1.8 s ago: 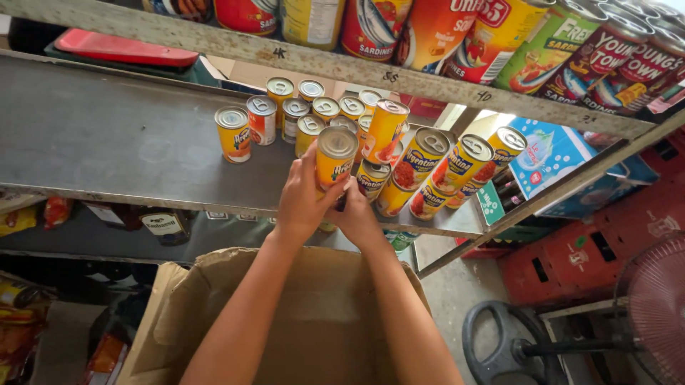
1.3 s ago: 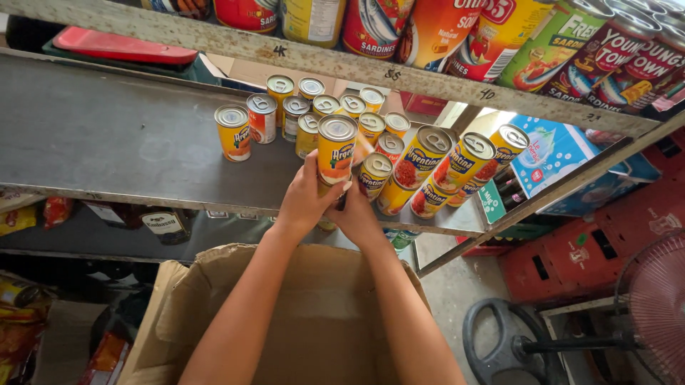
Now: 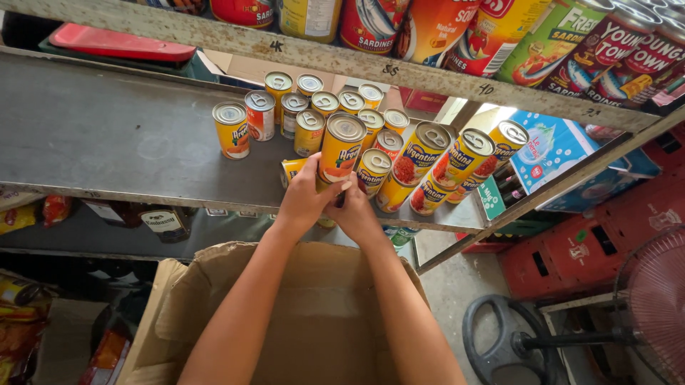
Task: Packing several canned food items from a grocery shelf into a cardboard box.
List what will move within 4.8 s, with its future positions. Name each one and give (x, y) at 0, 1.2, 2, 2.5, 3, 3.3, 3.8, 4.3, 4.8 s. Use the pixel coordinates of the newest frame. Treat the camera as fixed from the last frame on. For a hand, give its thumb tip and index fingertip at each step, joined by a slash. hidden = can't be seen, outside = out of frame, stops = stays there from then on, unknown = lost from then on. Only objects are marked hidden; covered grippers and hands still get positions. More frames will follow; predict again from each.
yellow meat loaf can: (341, 147) (303, 136) (254, 126) stops
yellow pull-tab can: (335, 192) (304, 187) (251, 167) (253, 170) stops
yellow-orange pull-tab can: (294, 171) (294, 171) (275, 164) (285, 175) (286, 170) (286, 183) (271, 186) (266, 190) (301, 181)
Argentina corned beef can: (371, 171) (371, 171) (371, 171) (371, 171) (371, 171) (371, 171) (371, 167) (363, 178) (339, 195)
left hand: (346, 183)/(326, 155) (316, 171)/(291, 151) (276, 157)/(238, 140) (275, 156)/(235, 139) (282, 170)/(233, 150) (340, 193)/(293, 138) (332, 185)/(316, 163) (333, 190)/(303, 156) (333, 191)/(310, 153)
right hand: (323, 202)/(335, 178) (305, 214)/(310, 169) (312, 182)/(306, 156) (308, 196)/(315, 165) (308, 186)/(338, 156) (323, 186)/(357, 158) (336, 193)/(366, 153) (336, 189)/(350, 158) (313, 190)/(345, 160)

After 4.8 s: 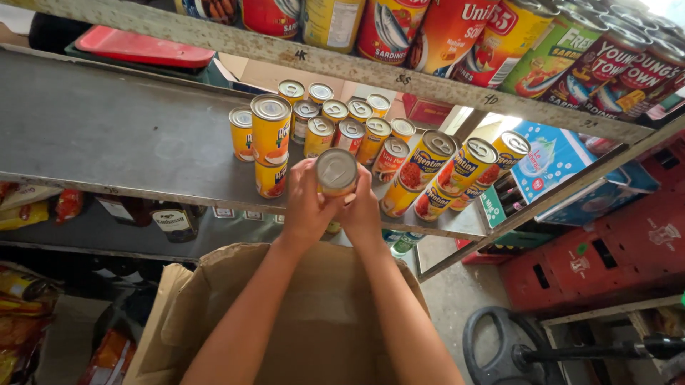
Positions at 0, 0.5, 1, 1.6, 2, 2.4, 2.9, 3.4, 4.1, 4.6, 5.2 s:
yellow meat loaf can: (271, 127) (271, 127) (271, 127) (271, 127) (271, 127) (267, 130) (268, 132) (271, 132) (251, 134) (242, 133) (242, 133)
yellow pull-tab can: (271, 179) (271, 179) (271, 179) (271, 179) (271, 179) (273, 172) (268, 176) (270, 175) (251, 178) (248, 181) (245, 185)
yellow-orange pull-tab can: (336, 173) (335, 154) (342, 151) (345, 149) (346, 150) (342, 151) (332, 148) (308, 136) (288, 131) (282, 131) (282, 131)
Argentina corned beef can: (349, 198) (345, 191) (340, 194) (338, 193) (330, 196) (327, 197) (315, 192) (293, 184) (278, 182) stops
red-orange silver-top can: (349, 135) (349, 135) (349, 135) (349, 135) (349, 135) (349, 135) (349, 135) (349, 135) (349, 135) (349, 135) (338, 146)
left hand: (342, 195)/(320, 157) (343, 182)/(317, 145) (348, 184)/(323, 146) (346, 186)/(329, 156) (314, 181)/(304, 158) (300, 157)/(242, 137) (286, 159)/(242, 142) (281, 167)/(251, 143) (264, 168)/(231, 148) (282, 178)/(243, 157) (333, 190)/(336, 170)
right hand: (322, 193)/(353, 165) (332, 195)/(347, 167) (331, 196)/(346, 169) (332, 195)/(347, 169) (334, 184)/(349, 165) (328, 189)/(347, 166) (319, 183)/(337, 162) (299, 174)/(318, 156) (281, 168)/(295, 148) (329, 163)/(347, 136) (342, 150)/(354, 111)

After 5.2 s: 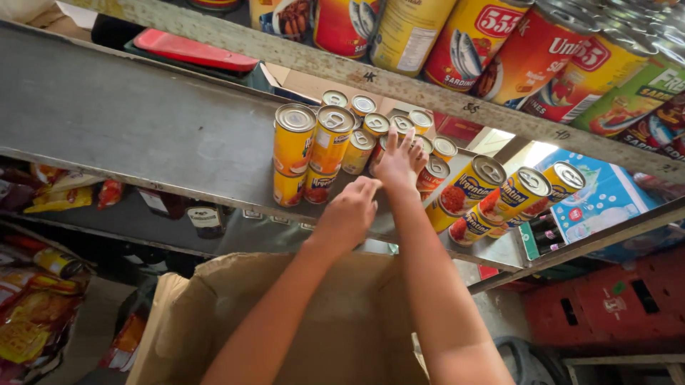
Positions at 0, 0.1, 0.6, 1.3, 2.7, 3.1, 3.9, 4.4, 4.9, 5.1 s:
red-orange silver-top can: (378, 156) (379, 152) (382, 160) (373, 176) (368, 189) (370, 193) (369, 209) hidden hidden hidden
yellow-orange pull-tab can: (421, 148) (421, 148) (421, 148) (421, 148) (402, 160) (404, 161) (389, 167) (390, 172) (385, 168) (384, 166)
left hand: (374, 202)/(378, 182) (371, 191)/(375, 177) (359, 196)/(358, 163) (375, 198)/(358, 156) (379, 199)/(357, 169) (382, 203)/(361, 172) (380, 209)/(365, 176) (373, 204)/(362, 172) stops
right hand: (379, 160)/(396, 122) (372, 166)/(401, 125) (371, 173)/(384, 151) (370, 183)/(374, 154) (392, 173)/(407, 142) (391, 158)/(415, 131) (368, 182)/(418, 149) (365, 193)/(389, 179) (365, 194)/(385, 176) (366, 196)/(378, 178)

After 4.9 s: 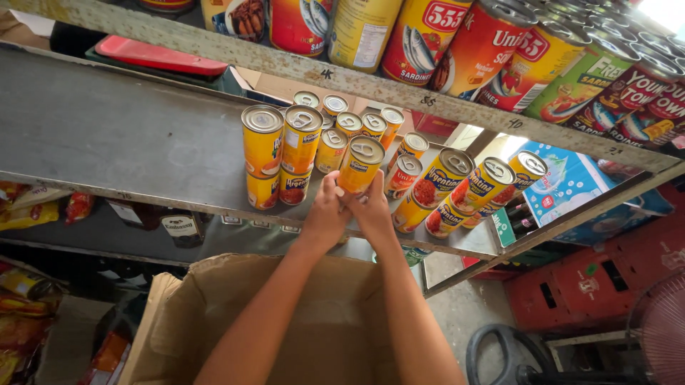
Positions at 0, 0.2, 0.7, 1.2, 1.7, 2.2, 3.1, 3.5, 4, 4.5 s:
red-orange silver-top can: hidden hidden (348, 207) hidden hidden hidden (349, 202) (338, 206) (322, 202) (318, 199)
yellow-orange pull-tab can: (360, 165) (358, 163) (361, 161) (359, 163) (360, 162) (359, 163) (360, 160) (353, 162) (336, 158) (331, 155)
left hand: (351, 202)/(338, 172) (350, 197)/(338, 171) (353, 202)/(338, 169) (350, 203)/(336, 170) (349, 199)/(337, 169) (350, 201)/(336, 168) (344, 201)/(341, 173) (312, 177)/(253, 151) (302, 171)/(240, 150) (296, 171)/(242, 149)
right hand: (343, 191)/(361, 173) (343, 193)/(355, 175) (348, 192)/(354, 177) (342, 195)/(355, 176) (344, 196)/(357, 179) (343, 199)/(355, 178) (349, 197)/(356, 179) (344, 197)/(352, 178) (330, 195)/(337, 176) (324, 192)/(332, 173)

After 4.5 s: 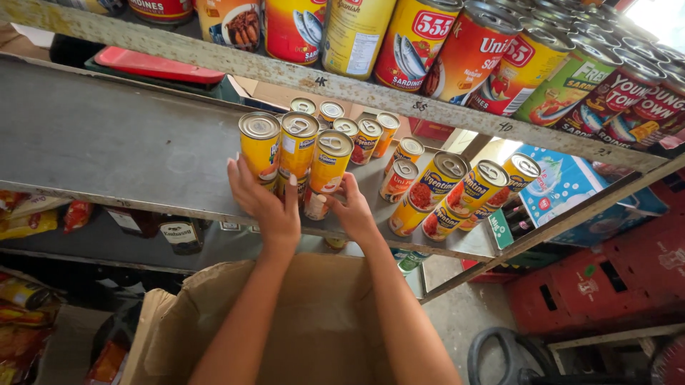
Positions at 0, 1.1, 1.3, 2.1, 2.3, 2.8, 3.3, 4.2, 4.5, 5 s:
orange Uni-Pak can: (398, 181) (373, 181) (373, 186) (360, 199) (357, 201) (356, 205) (370, 206) (367, 209) (365, 211) (363, 216)
left hand: (294, 177)/(240, 156) (350, 216)/(355, 198) (356, 217)/(354, 196) (359, 224)/(363, 194) (358, 224)/(363, 194) (360, 227)/(370, 203) (365, 231)/(371, 207) (369, 227)/(357, 191) (368, 227)/(358, 188) (366, 227)/(354, 186)
right hand: (323, 197)/(330, 178) (370, 190)/(389, 163) (363, 195)/(386, 170) (336, 163)/(326, 152) (337, 162)/(331, 146) (336, 169)/(328, 151) (385, 167)/(404, 150) (372, 176)/(407, 143) (365, 182)/(402, 163) (362, 195)/(382, 181)

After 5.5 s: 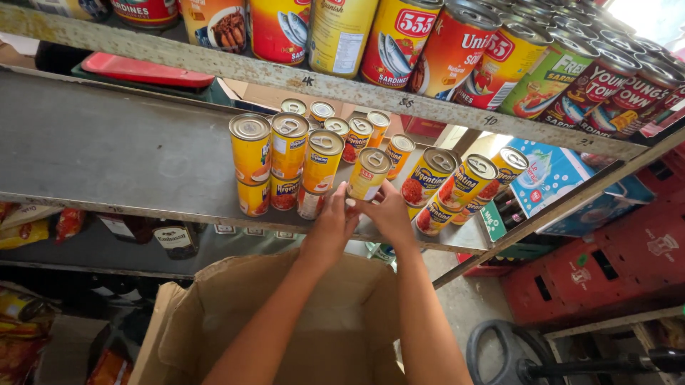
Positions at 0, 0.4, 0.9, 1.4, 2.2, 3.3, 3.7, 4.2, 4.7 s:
yellow meat loaf can: (250, 148) (250, 148) (250, 148) (250, 148) (250, 148) (240, 132) (208, 160) (218, 167) (212, 184)
yellow pull-tab can: (254, 198) (254, 198) (254, 198) (254, 198) (254, 198) (254, 181) (252, 182) (249, 188) (249, 188)
orange Uni-Pak can: (352, 215) (352, 212) (352, 215) (352, 214) (347, 213) (335, 209) stops
pale yellow 555 can: (368, 173) (373, 169) (366, 175) (366, 172) (361, 175) (352, 169) stops
left hand: (359, 217)/(343, 182) (357, 211)/(341, 182) (355, 214)/(341, 184) (355, 214)/(342, 184) (340, 211)/(338, 190) (253, 172)/(225, 154) (248, 171)/(221, 161) (220, 158)/(217, 130) (215, 200)/(203, 158)
right hand: (353, 203)/(359, 182) (357, 197)/(361, 181) (352, 205)/(359, 180) (352, 198)/(361, 176) (344, 205)/(358, 178) (333, 204)/(347, 171) stops

